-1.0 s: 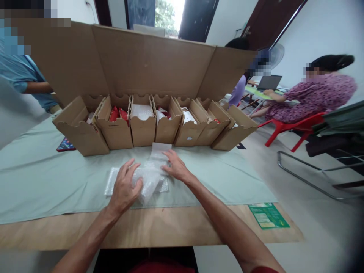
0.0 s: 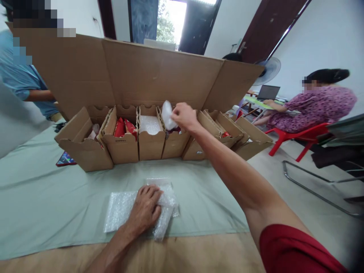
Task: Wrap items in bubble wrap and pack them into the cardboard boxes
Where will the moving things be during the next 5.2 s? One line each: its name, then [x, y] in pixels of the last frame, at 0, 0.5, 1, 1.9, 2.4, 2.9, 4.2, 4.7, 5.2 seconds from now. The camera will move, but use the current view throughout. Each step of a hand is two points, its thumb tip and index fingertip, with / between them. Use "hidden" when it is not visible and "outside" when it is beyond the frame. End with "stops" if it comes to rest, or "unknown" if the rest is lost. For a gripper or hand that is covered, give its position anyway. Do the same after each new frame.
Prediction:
large bubble wrap sheet: [163, 218] [171, 228] [171, 228] [171, 228] [171, 228] [171, 228] [171, 228] [171, 228] [169, 223]
small bubble wrap piece: [168, 115] [175, 200] [176, 193] [178, 198] stops
folded bubble wrap piece: [150, 124] [150, 124] [147, 122] [168, 181] stops
small folded bubble wrap square: hidden hidden hidden hidden hidden hidden [61, 92] [192, 170] [189, 172]
left hand: [153, 204]/[164, 193] [160, 213]/[174, 196] [160, 213]/[173, 198] [165, 216]/[176, 196] [171, 217]/[177, 194] [167, 215]/[177, 194] [171, 214]/[178, 193] [164, 211]/[173, 194] [161, 213]/[165, 192]
right hand: [174, 116]/[173, 116] [178, 202]/[175, 199] [152, 129]/[149, 126] [150, 134]/[145, 135] unknown

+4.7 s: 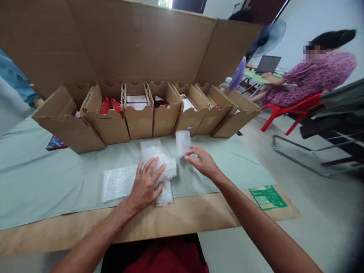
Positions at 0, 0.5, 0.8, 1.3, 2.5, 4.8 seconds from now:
long folded bubble wrap strip: [123, 183] [123, 183] [123, 183] [127, 176] [17, 176] hidden
large bubble wrap sheet: [164, 193] [162, 189] [146, 181] [89, 194] outside hidden
small bubble wrap piece: [151, 148] [151, 148] [140, 151] [92, 162] outside hidden
small bubble wrap piece: [169, 168] [169, 166] [155, 162] [107, 174] outside hidden
folded bubble wrap piece: [159, 157] [159, 157] [153, 148] [109, 156] outside hidden
small folded bubble wrap square: [183, 143] [181, 146] [168, 158] [143, 158] [26, 164] hidden
left hand: [158, 180]/[165, 165] [155, 182]/[158, 164] [137, 172]/[147, 160] [85, 192]/[84, 169] [0, 196]/outside unknown
right hand: [186, 156]/[186, 157] [180, 148]/[177, 145] [166, 160]/[160, 153] [143, 174]/[143, 151] [29, 185]/[28, 159] [238, 136]/[235, 126]

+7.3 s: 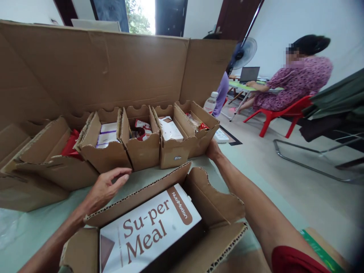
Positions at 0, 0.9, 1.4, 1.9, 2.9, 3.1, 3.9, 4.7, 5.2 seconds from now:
cardboard box holding Su-per Meal carton: [156, 227] [156, 227] [158, 230] [161, 233] [116, 206] [112, 209] [123, 207] [117, 194] [119, 192]
left hand: [131, 174]/[132, 171] [169, 163]/[171, 159] unknown

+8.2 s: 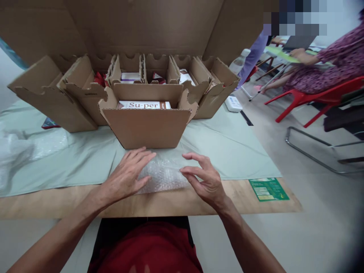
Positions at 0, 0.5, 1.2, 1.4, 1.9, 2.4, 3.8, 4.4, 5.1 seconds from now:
large bubble wrap sheet: [162, 172] [159, 176] [155, 187] [156, 187] [152, 187] [154, 192] [152, 179] [156, 181] [157, 175]
left hand: [147, 174]/[154, 157] [118, 178]/[120, 182] [131, 197]/[144, 186] [131, 197]/[140, 185] [116, 215]/[126, 192] [120, 209]/[124, 202] [121, 175]/[121, 160] [139, 196]/[149, 188] [122, 173]/[122, 167]
right hand: [185, 170]/[179, 172] [202, 178]/[198, 180] [171, 190]/[166, 180] [177, 184]/[174, 174] [190, 212]/[177, 204] [191, 197]/[188, 199] [179, 180]/[178, 165] [181, 185]/[173, 172] [182, 176]/[174, 169]

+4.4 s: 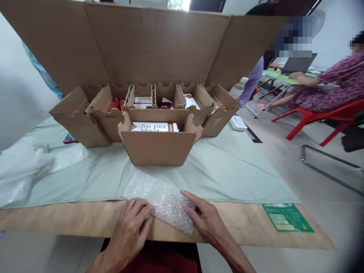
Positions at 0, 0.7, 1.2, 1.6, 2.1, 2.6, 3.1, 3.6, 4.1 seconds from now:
large bubble wrap sheet: [162, 200] [164, 194] [136, 199] [60, 145] [67, 177] stops
loose bunch of bubble wrap: [22, 173] [22, 173] [22, 173] [22, 173] [23, 156] [1, 156] outside [9, 166] [14, 157]
left hand: [145, 216]/[156, 207] [129, 190]/[130, 184] [99, 184]/[100, 185] [4, 143]/[4, 142] [34, 159]/[33, 161] outside outside outside [61, 132]/[57, 130]
right hand: [188, 206]/[180, 192] [188, 196]/[180, 188] [156, 199]/[149, 195] [123, 184]/[117, 177] [127, 182]/[122, 186] [127, 183]/[122, 187] [125, 184]/[120, 187] stops

